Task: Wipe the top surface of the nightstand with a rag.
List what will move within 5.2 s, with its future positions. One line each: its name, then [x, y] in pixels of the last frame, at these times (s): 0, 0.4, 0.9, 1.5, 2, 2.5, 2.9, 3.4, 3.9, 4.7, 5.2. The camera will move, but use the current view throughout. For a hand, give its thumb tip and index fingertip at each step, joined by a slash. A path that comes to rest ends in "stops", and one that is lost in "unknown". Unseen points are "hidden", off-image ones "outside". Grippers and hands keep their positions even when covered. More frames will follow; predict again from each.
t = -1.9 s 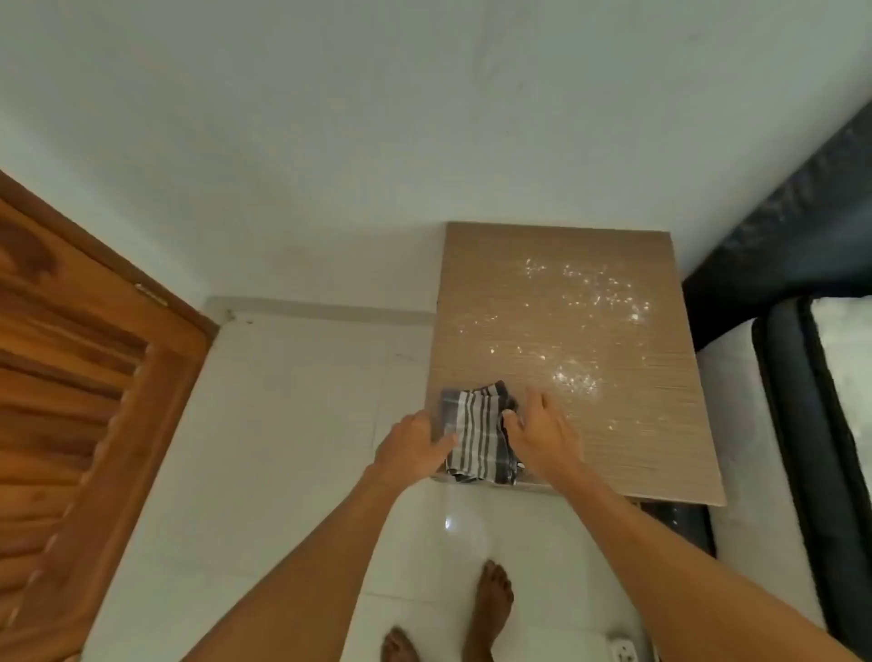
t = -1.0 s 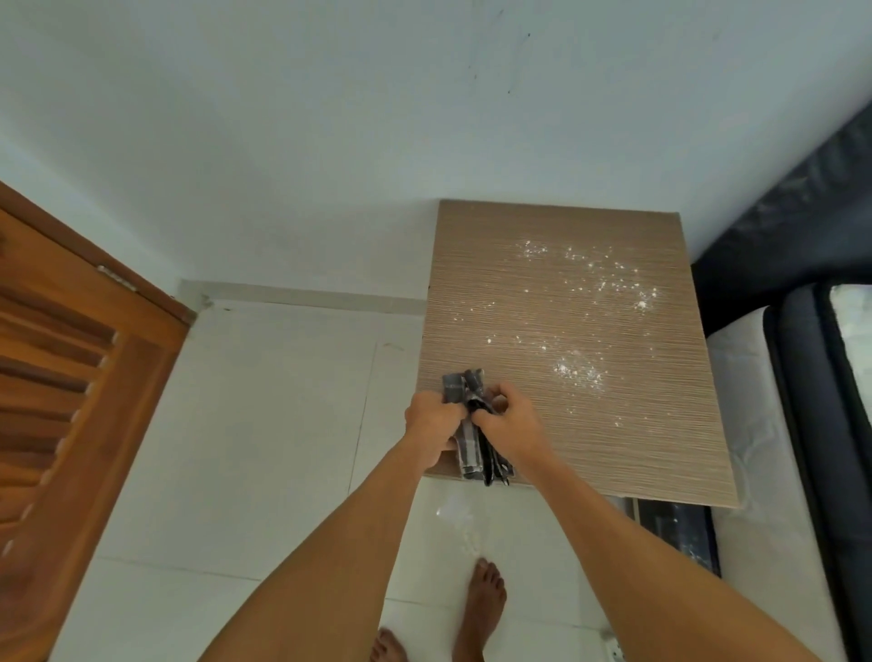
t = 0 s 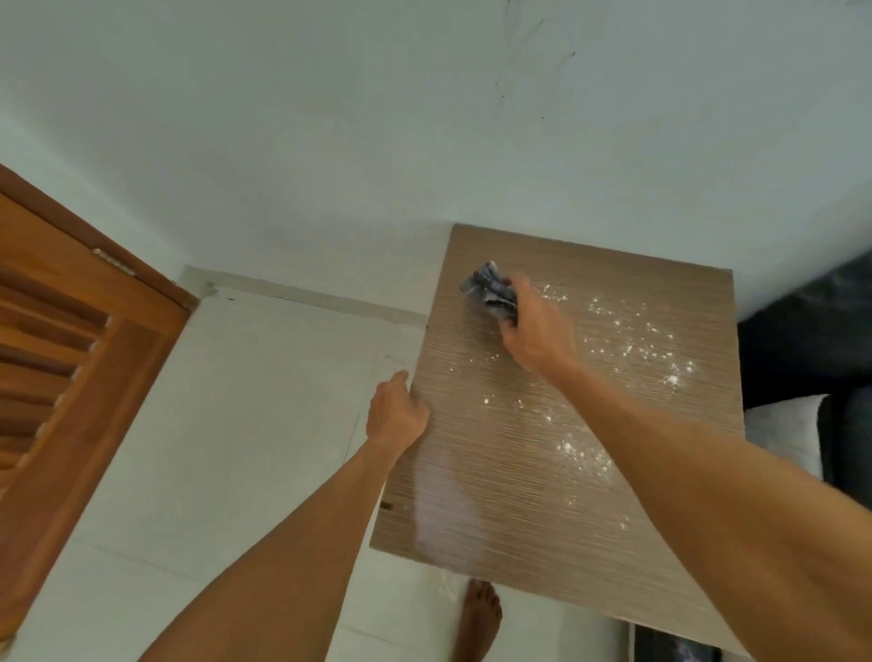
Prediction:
grey striped rag: [495, 293] [477, 242] [467, 244] [444, 339] [419, 443] [400, 525] [426, 552] [520, 345] [522, 250] [511, 282] [499, 385]
left hand: [423, 392]/[409, 373] [422, 389]/[416, 365] [419, 391]/[414, 364] [418, 392]/[419, 381] [395, 436]/[402, 429] [381, 489]/[394, 487] [388, 478]/[402, 486] [467, 403]/[460, 379] [487, 371]/[472, 332] [489, 365]/[478, 325] [475, 413]/[474, 374]
right hand: [500, 312]/[504, 279] [485, 261]/[487, 230] [465, 260]/[464, 238] [447, 352]/[452, 309] [417, 474]/[420, 426] [414, 557]/[400, 505] [451, 574]/[419, 524] [535, 357]/[515, 320] [532, 264]/[516, 232] [512, 292]/[504, 263] [510, 401]/[496, 368]

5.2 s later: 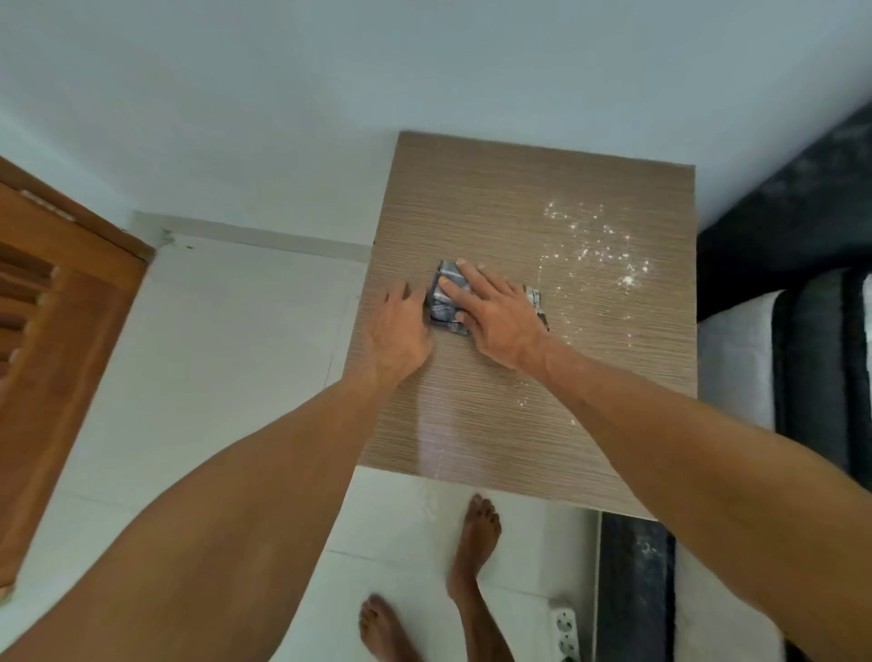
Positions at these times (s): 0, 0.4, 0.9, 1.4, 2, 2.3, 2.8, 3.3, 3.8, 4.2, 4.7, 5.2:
grey striped rag: [450, 298] [426, 388] [415, 494] [538, 324] [548, 184] [539, 230] [508, 361] [477, 467] [584, 387] [645, 196] [614, 204] [575, 342]
left hand: [424, 326]/[423, 287] [396, 396]/[397, 351] [386, 424]/[389, 388] [466, 365]/[465, 328] [503, 319]/[499, 267] [503, 319]/[498, 265] [476, 343]/[483, 302] [470, 389]/[480, 345] [527, 366]/[527, 330] [578, 308]/[570, 260] [575, 307]/[571, 255] [548, 355]/[552, 314]
right hand: [462, 313]/[447, 280] [441, 414]/[424, 377] [439, 518]/[402, 486] [554, 332]/[533, 297] [558, 192]/[550, 155] [547, 236]/[539, 207] [521, 385]/[507, 350] [504, 495]/[471, 456] [609, 407]/[577, 366] [641, 211]/[632, 183] [624, 212]/[617, 186] [579, 376]/[574, 331]

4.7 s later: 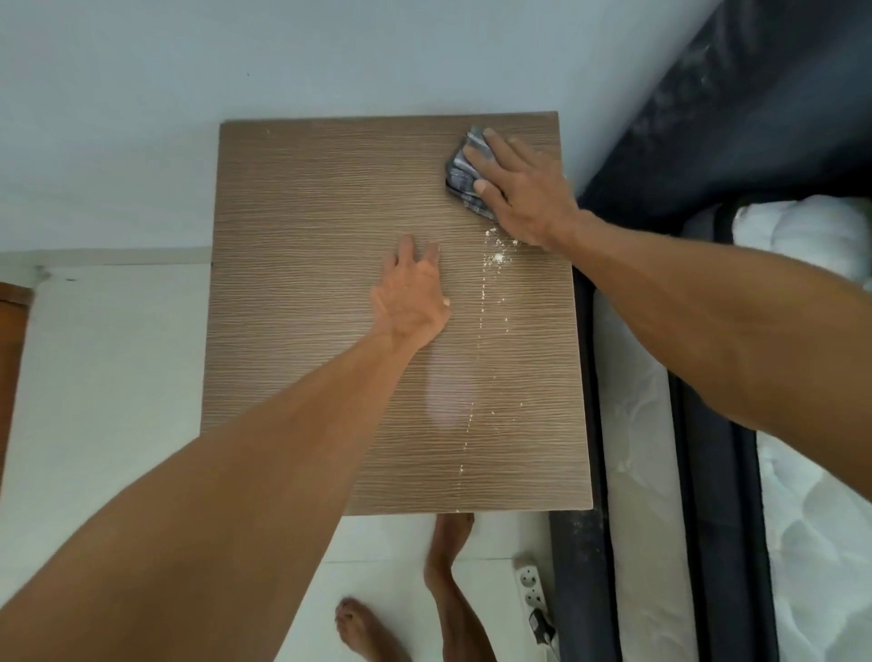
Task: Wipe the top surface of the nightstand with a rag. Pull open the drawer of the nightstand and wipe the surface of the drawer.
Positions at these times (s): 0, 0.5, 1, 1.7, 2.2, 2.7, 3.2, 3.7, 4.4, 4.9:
grey striped rag: [470, 173] [445, 339] [435, 456] [534, 332] [519, 158] [509, 305] [468, 473] [363, 554] [285, 532] [266, 529]
wood-grain nightstand drawer: [408, 515] [408, 515] [408, 515] [408, 515] [408, 515] [408, 515] [408, 515] [408, 515] [404, 491] [406, 519]
left hand: [445, 298]/[432, 240] [421, 357]/[420, 311] [403, 425]/[406, 371] [477, 356]/[460, 309] [487, 333]/[472, 269] [482, 335]/[465, 285] [397, 462]/[389, 417] [255, 572]/[263, 535] [246, 532]/[246, 491] [234, 562]/[243, 524]
right hand: [479, 182]/[471, 151] [454, 375]/[445, 326] [452, 490]/[432, 445] [571, 357]/[527, 316] [527, 183]/[521, 141] [517, 337]/[514, 293] [462, 523]/[467, 459] [414, 596]/[359, 543] [330, 561]/[284, 519] [305, 561]/[270, 516]

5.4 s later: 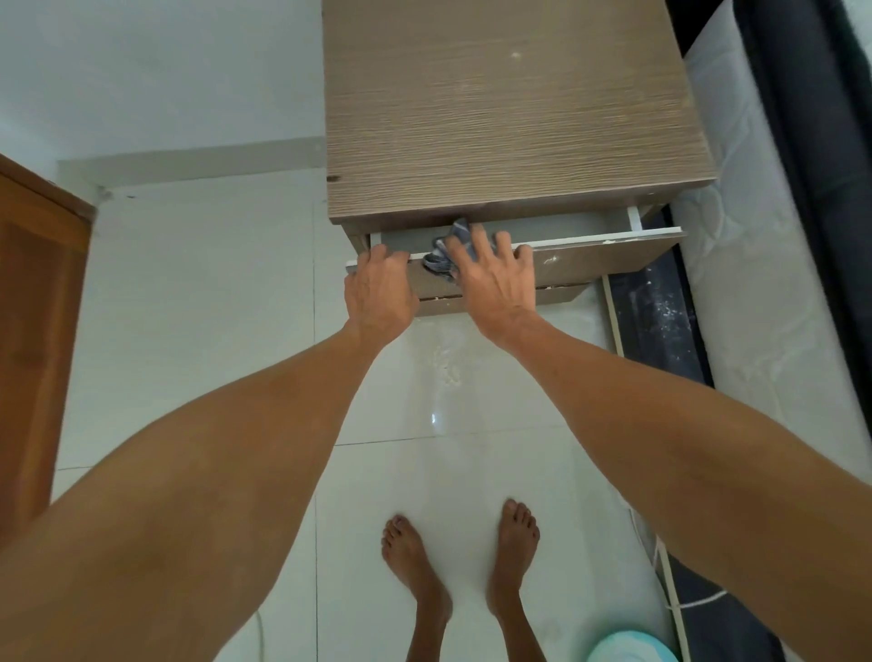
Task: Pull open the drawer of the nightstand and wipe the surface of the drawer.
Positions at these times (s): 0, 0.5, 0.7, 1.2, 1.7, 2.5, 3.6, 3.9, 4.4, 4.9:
grey striped rag: [448, 251] [565, 238] [605, 234] [675, 228] [627, 345] [419, 282] [444, 233] [527, 226] [659, 228] [433, 268]
wood-grain nightstand drawer: [525, 263] [511, 269] [512, 267] [516, 265] [513, 268] [509, 255] [500, 272] stops
left hand: [399, 280]/[399, 254] [463, 273]/[460, 251] [465, 268]/[459, 254] [462, 262]/[459, 252] [396, 278]/[388, 253] [371, 246]/[362, 237] [407, 250]/[403, 235] [417, 242]/[409, 232] [417, 243]/[409, 231] [379, 266]/[355, 238]
right hand: [472, 289]/[458, 242] [595, 278]/[578, 227] [633, 275]/[617, 224] [682, 275]/[690, 221] [662, 332]/[651, 318] [432, 286]/[417, 251] [455, 254]/[445, 237] [516, 247]/[538, 220] [626, 238]/[682, 234] [439, 280]/[443, 263]

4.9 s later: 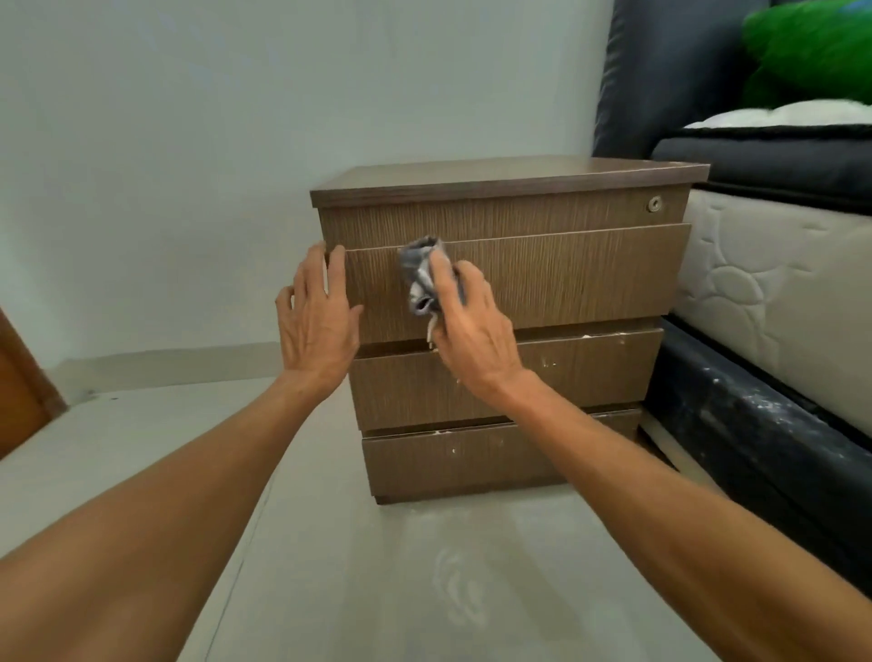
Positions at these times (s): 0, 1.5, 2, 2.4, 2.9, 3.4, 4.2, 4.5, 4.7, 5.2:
grey striped rag: [425, 277] [542, 330] [366, 359] [427, 359] [596, 356] [682, 368] [445, 385] [384, 378] [401, 381] [556, 359]
wood-grain nightstand drawer: [525, 378] [505, 383] [509, 391] [528, 391] [508, 394] [513, 393] [506, 383] stops
left hand: [359, 310]/[335, 251] [351, 377]/[338, 351] [351, 376]/[344, 365] [373, 371]/[378, 362] [435, 362]/[424, 361] [405, 368]/[399, 360] [376, 371]/[363, 363] [362, 385]/[350, 369] [376, 395]/[362, 374] [385, 396]/[364, 367]
right hand: [434, 313]/[437, 253] [533, 355]/[547, 292] [385, 400]/[372, 351] [420, 395]/[435, 356] [583, 386]/[594, 338] [692, 377]/[695, 345] [457, 420]/[442, 374] [406, 405]/[389, 359] [415, 422]/[404, 361] [542, 393]/[567, 337]

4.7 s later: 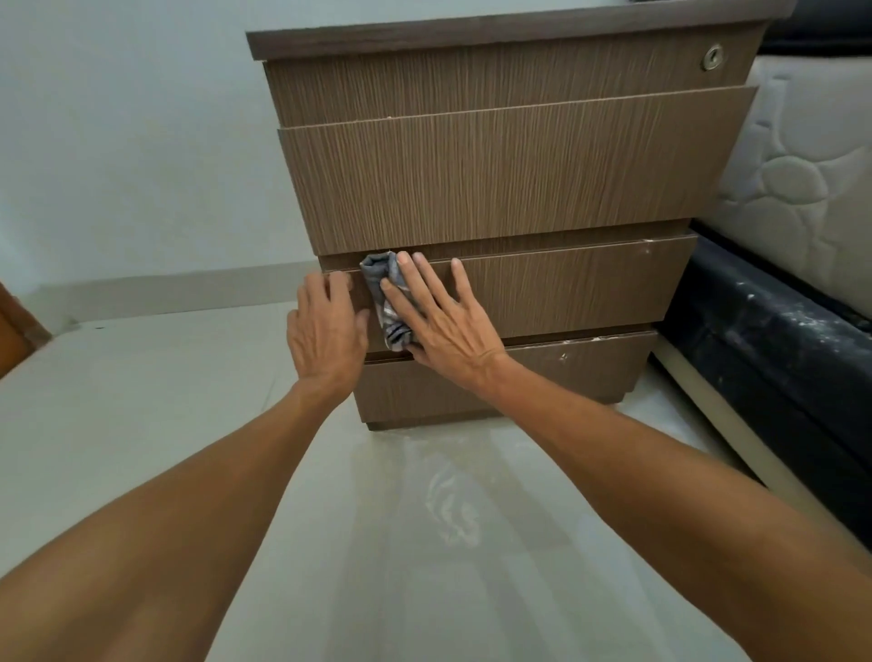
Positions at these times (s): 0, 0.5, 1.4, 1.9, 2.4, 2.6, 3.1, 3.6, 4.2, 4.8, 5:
grey striped rag: [390, 298] [570, 272] [603, 297] [430, 307] [364, 360] [422, 384] [412, 385] [383, 400] [586, 373] [658, 404] [667, 372]
wood-grain nightstand drawer: [497, 382] [497, 382] [497, 382] [497, 382] [497, 382] [502, 383] [509, 392] [509, 398] [518, 401] [512, 398] [508, 393]
left hand: [362, 314]/[344, 289] [372, 315]/[347, 281] [342, 301]/[327, 298] [324, 312]/[328, 306] [311, 357]/[325, 345] [347, 386]/[355, 353] [349, 388]/[356, 374] [347, 390]/[352, 384] [385, 379]/[384, 376] [368, 387]/[368, 385] [368, 377]/[359, 369]
right hand: [407, 344]/[393, 274] [551, 312]/[586, 245] [624, 270]/[606, 295] [431, 286]/[436, 310] [354, 342]/[349, 352] [406, 371]/[404, 376] [389, 399]/[406, 355] [396, 413]/[382, 368] [604, 398]/[587, 351] [650, 393]/[679, 393] [669, 353]/[703, 376]

